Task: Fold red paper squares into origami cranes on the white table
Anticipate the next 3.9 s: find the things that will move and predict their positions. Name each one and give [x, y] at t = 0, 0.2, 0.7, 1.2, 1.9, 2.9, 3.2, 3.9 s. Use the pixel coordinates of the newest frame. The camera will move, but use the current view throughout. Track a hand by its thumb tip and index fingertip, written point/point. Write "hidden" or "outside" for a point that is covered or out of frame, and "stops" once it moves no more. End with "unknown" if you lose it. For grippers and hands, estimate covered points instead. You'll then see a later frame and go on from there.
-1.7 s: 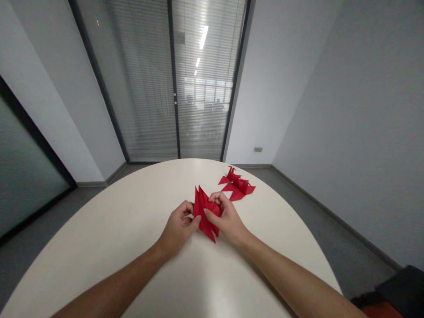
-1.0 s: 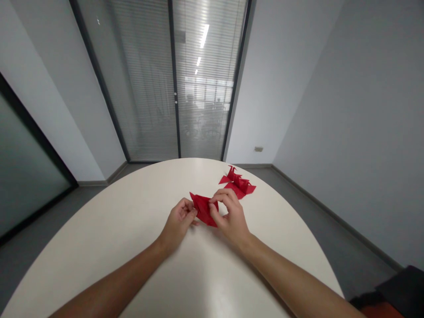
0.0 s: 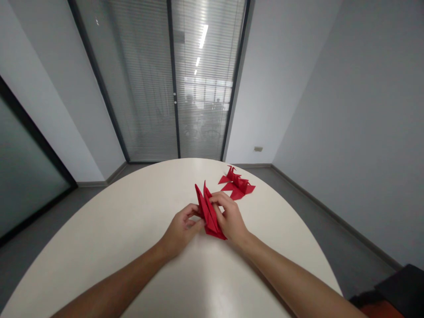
red origami paper: [209, 214] [208, 217] [199, 209] [204, 210] [205, 210] [207, 208] [204, 208] [201, 206]
left hand: [205, 221]/[207, 215] [204, 218]/[206, 211] [197, 215]/[196, 212] [198, 208]/[198, 206] [199, 210]/[200, 209] [194, 205]/[194, 199] [197, 209]/[198, 209] [198, 213]/[196, 215]
right hand: [214, 203]/[208, 207] [215, 198]/[211, 201] [201, 217]/[202, 205] [210, 206]/[205, 202] [210, 204]/[210, 201] [217, 201]/[217, 201] [217, 200]/[209, 202] [205, 209]/[212, 209]

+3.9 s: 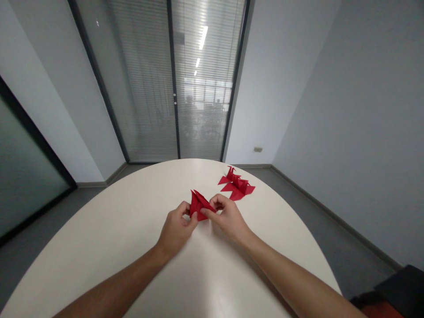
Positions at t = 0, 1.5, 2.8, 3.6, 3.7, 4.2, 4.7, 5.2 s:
red origami paper: [200, 207] [196, 211] [199, 211] [209, 206] [209, 206] [203, 205] [204, 205] [208, 205]
left hand: [198, 213]/[196, 215] [198, 217]/[198, 208] [201, 217]/[200, 207] [204, 218]/[202, 211] [202, 217]/[205, 207] [189, 201]/[199, 199] [172, 191]/[190, 192] [179, 200]/[195, 194]
right hand: [204, 209]/[211, 210] [204, 218]/[202, 214] [200, 212]/[203, 204] [209, 205]/[209, 204] [206, 205]/[207, 202] [209, 204]/[206, 200] [212, 199]/[210, 194] [216, 197]/[214, 195]

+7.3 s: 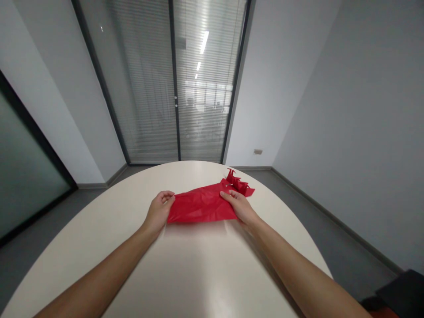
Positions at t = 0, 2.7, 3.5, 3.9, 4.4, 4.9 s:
red origami paper: [201, 205] hidden [155, 216] stops
red origami paper: [242, 188] [242, 188] [249, 192] [207, 215] [197, 212] [196, 206]
right hand: [219, 191]/[219, 196] [305, 226]/[303, 220] [255, 189]/[252, 188] [211, 206]/[208, 205] [200, 208]/[199, 199] [194, 218]/[202, 199]

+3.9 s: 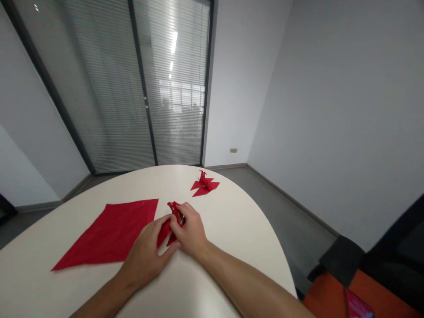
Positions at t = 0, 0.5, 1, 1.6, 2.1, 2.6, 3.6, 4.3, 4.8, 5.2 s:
red origami paper: [171, 224] [158, 223] [154, 217] [153, 222] [157, 218] [155, 219] [158, 224] [164, 223] [168, 215] [169, 213]
left hand: [175, 238]/[171, 216] [163, 224]/[167, 214] [155, 221]/[155, 223] [149, 218]/[154, 217] [154, 223]/[156, 219] [157, 224]/[160, 220] [158, 225]/[158, 225] [166, 229]/[165, 226] [163, 228]/[160, 226] [157, 225]/[160, 226]
right hand: [175, 214]/[171, 213] [162, 218]/[162, 209] [153, 230]/[163, 208] [159, 232]/[159, 229] [158, 232]/[160, 230] [158, 227]/[162, 227] [160, 225]/[161, 219] [168, 213]/[171, 200] [172, 207]/[176, 208] [176, 204]/[179, 205]

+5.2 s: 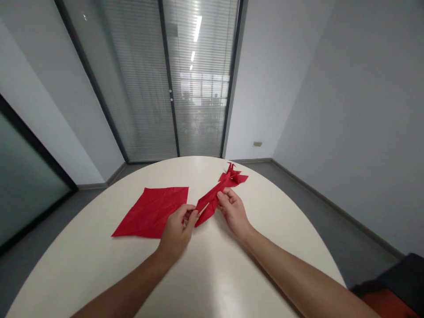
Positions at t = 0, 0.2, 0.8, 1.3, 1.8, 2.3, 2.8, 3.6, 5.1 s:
red origami paper: [209, 201] [208, 205] [204, 211] [200, 209] [199, 208] [201, 210] [200, 210] [194, 209] [200, 214]
left hand: [197, 212]/[198, 213] [199, 212]/[196, 205] [202, 210]/[201, 213] [200, 210]/[198, 207] [199, 208]/[196, 211] [200, 211]/[198, 213] [197, 208]/[194, 205] [197, 210]/[195, 207] [195, 210]/[197, 212]
right hand: [218, 193]/[217, 195] [212, 197]/[211, 196] [202, 212]/[206, 193] [208, 203]/[208, 201] [207, 206]/[203, 199] [208, 207]/[206, 201] [206, 207]/[209, 200] [205, 217]/[200, 217] [205, 211]/[207, 202]

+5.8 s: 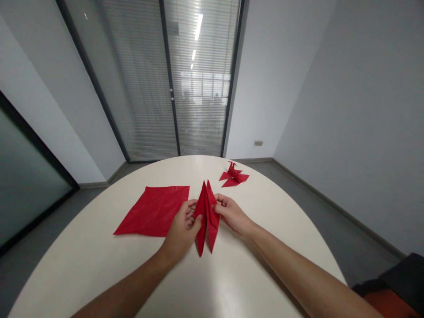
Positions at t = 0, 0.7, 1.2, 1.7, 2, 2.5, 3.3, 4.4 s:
red origami paper: [207, 215] [207, 214] [205, 208] [202, 202] [195, 203] [201, 208] [209, 204] [208, 238]
left hand: [203, 215]/[200, 203] [198, 208]/[196, 202] [187, 211]/[192, 207] [200, 210]/[195, 200] [197, 211]/[195, 204] [194, 222]/[201, 218] [196, 222]/[196, 223] [193, 208]/[194, 203]
right hand: [210, 210]/[211, 205] [211, 205]/[205, 204] [212, 203]/[205, 204] [205, 213]/[213, 211] [215, 211]/[214, 213] [212, 211]/[212, 197] [213, 212]/[210, 204] [212, 218]/[205, 209]

